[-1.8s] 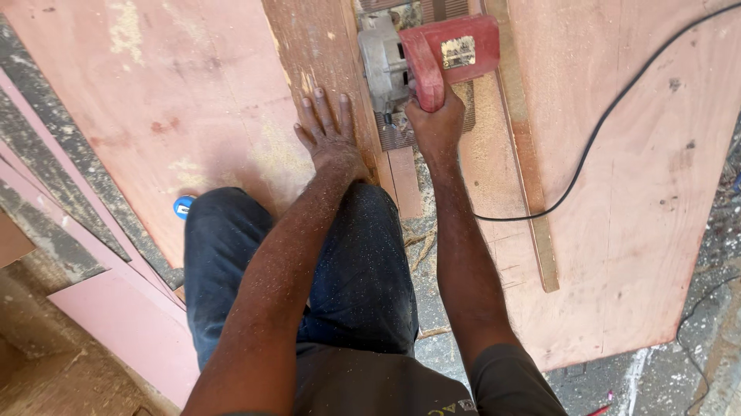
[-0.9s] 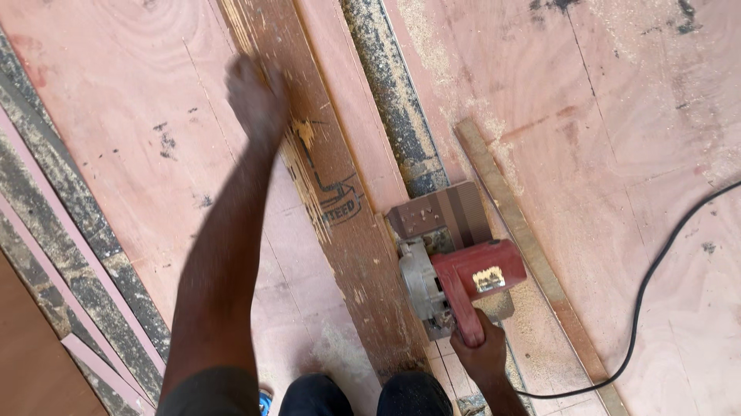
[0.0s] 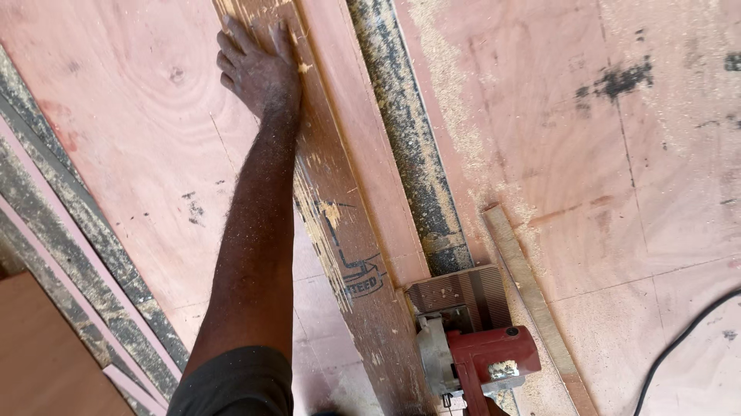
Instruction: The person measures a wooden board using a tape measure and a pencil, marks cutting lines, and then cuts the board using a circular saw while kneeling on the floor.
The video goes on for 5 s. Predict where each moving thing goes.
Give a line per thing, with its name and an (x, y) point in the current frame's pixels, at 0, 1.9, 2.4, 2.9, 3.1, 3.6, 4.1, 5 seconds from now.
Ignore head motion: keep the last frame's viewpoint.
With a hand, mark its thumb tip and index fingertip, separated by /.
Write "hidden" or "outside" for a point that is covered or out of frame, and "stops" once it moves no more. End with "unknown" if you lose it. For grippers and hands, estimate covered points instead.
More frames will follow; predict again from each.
red circular saw: (469, 350) (474, 356) (460, 302) (439, 218) (427, 178) (400, 97) (383, 39) outside
right hand: (469, 390)/(475, 376) outside/(477, 404) (448, 362)/(459, 357) (425, 281)/(434, 272) (415, 240)/(425, 231) (391, 162)/(397, 146) (376, 102)/(379, 86) outside

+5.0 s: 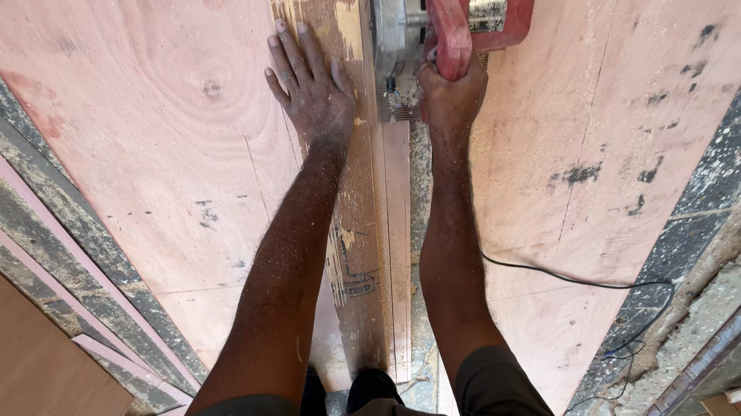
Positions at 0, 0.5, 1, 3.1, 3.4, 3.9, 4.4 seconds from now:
red circular saw: (442, 25) (411, 30) (406, 48) outside outside outside outside
left hand: (332, 57)/(299, 21) (334, 59)/(301, 25) (340, 58)/(306, 33) outside outside outside outside
right hand: (427, 69)/(434, 55) (445, 7)/outside (442, 15)/(447, 5) outside outside (423, 0)/outside outside

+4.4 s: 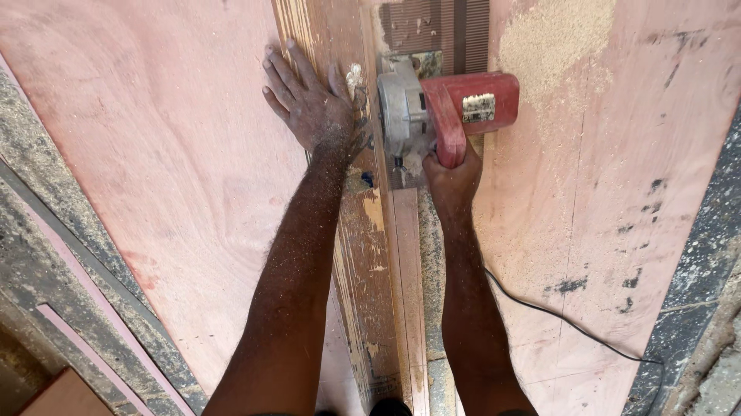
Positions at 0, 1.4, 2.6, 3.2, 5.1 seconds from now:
red circular saw: (442, 102) outside (514, 40) (593, 100) hidden
left hand: (332, 66)/(289, 43) (333, 67)/(289, 43) (334, 65)/(289, 41) (331, 68)/(288, 46) (321, 250)/(281, 226)
right hand: (429, 157)/(438, 140) outside (550, 97)/(548, 92) (581, 163)/(571, 159) (477, 283)/(495, 274)

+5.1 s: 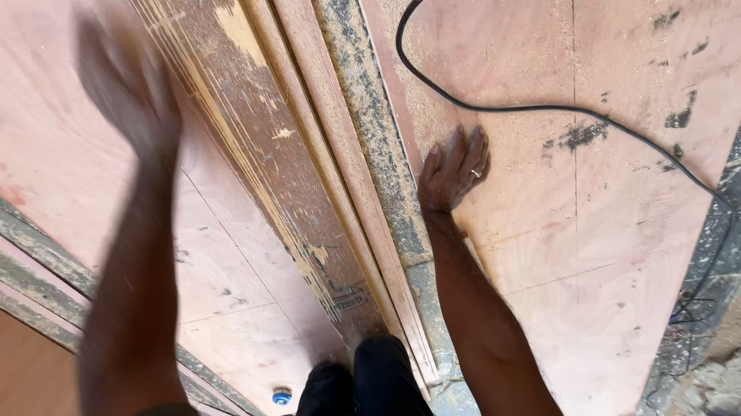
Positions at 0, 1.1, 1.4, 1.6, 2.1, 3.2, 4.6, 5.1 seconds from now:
long narrow plywood strip: (350, 156) (350, 156) (350, 156) (350, 156) (350, 156) outside outside outside
left hand: (150, 89)/(71, 56) (315, 309)/(289, 301) (316, 310)/(291, 302) (319, 323)/(295, 314) outside outside outside outside
right hand: (437, 138)/(461, 121) (432, 182)/(446, 165) (431, 354)/(440, 341) (430, 393)/(442, 376) (433, 414)/(437, 398) outside outside outside

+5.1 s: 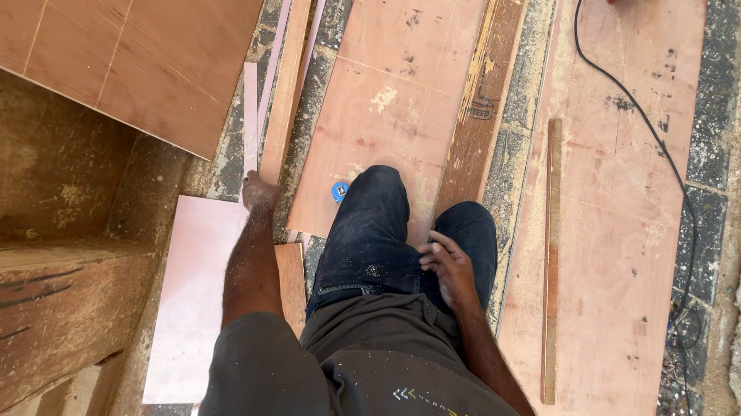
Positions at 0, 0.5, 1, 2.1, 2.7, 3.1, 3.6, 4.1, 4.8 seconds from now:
long narrow plywood strip: (286, 81) (274, 100) (270, 146) stops
blue tape measure: (340, 191) (340, 191) (340, 191) (345, 188) (346, 185) (344, 180) (357, 195) (409, 232) (377, 238)
left hand: (281, 192)/(256, 179) (256, 206)/(244, 202) (284, 228)/(275, 219) (363, 195)/(356, 182) (366, 195)/(358, 184) (365, 191)/(358, 183) (377, 200)/(371, 190) (420, 244)/(425, 233) (392, 248)/(391, 232)
right hand: (436, 245)/(429, 234) (464, 256)/(459, 247) (491, 275)/(492, 265) outside outside outside outside (438, 376)/(447, 381) (434, 372)/(439, 375)

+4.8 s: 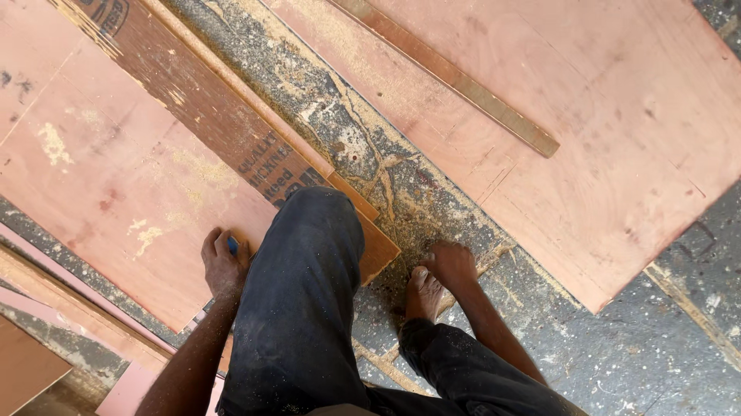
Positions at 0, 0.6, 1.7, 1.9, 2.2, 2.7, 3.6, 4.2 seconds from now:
brown plank with printed lettering: (203, 98) (203, 98) (214, 124) (226, 132) (232, 137) (251, 133) (293, 158) (320, 135)
pink pencil: hidden (432, 267) (389, 248) (382, 243) (378, 231) (389, 213) (443, 263) (460, 229)
left hand: (246, 241)/(228, 230) (263, 240)/(236, 228) (237, 256)/(234, 255) (236, 265)/(232, 260) (241, 269)/(236, 261) (243, 259)/(241, 259) (242, 129)/(250, 138) (255, 80)/(265, 91)
right hand: (423, 262)/(433, 255) (460, 279)/(456, 273) (374, 241)/(379, 219) (363, 238)/(370, 216) (359, 231)/(366, 215) (368, 208)/(377, 211) (422, 249)/(435, 248) (437, 214)/(450, 215)

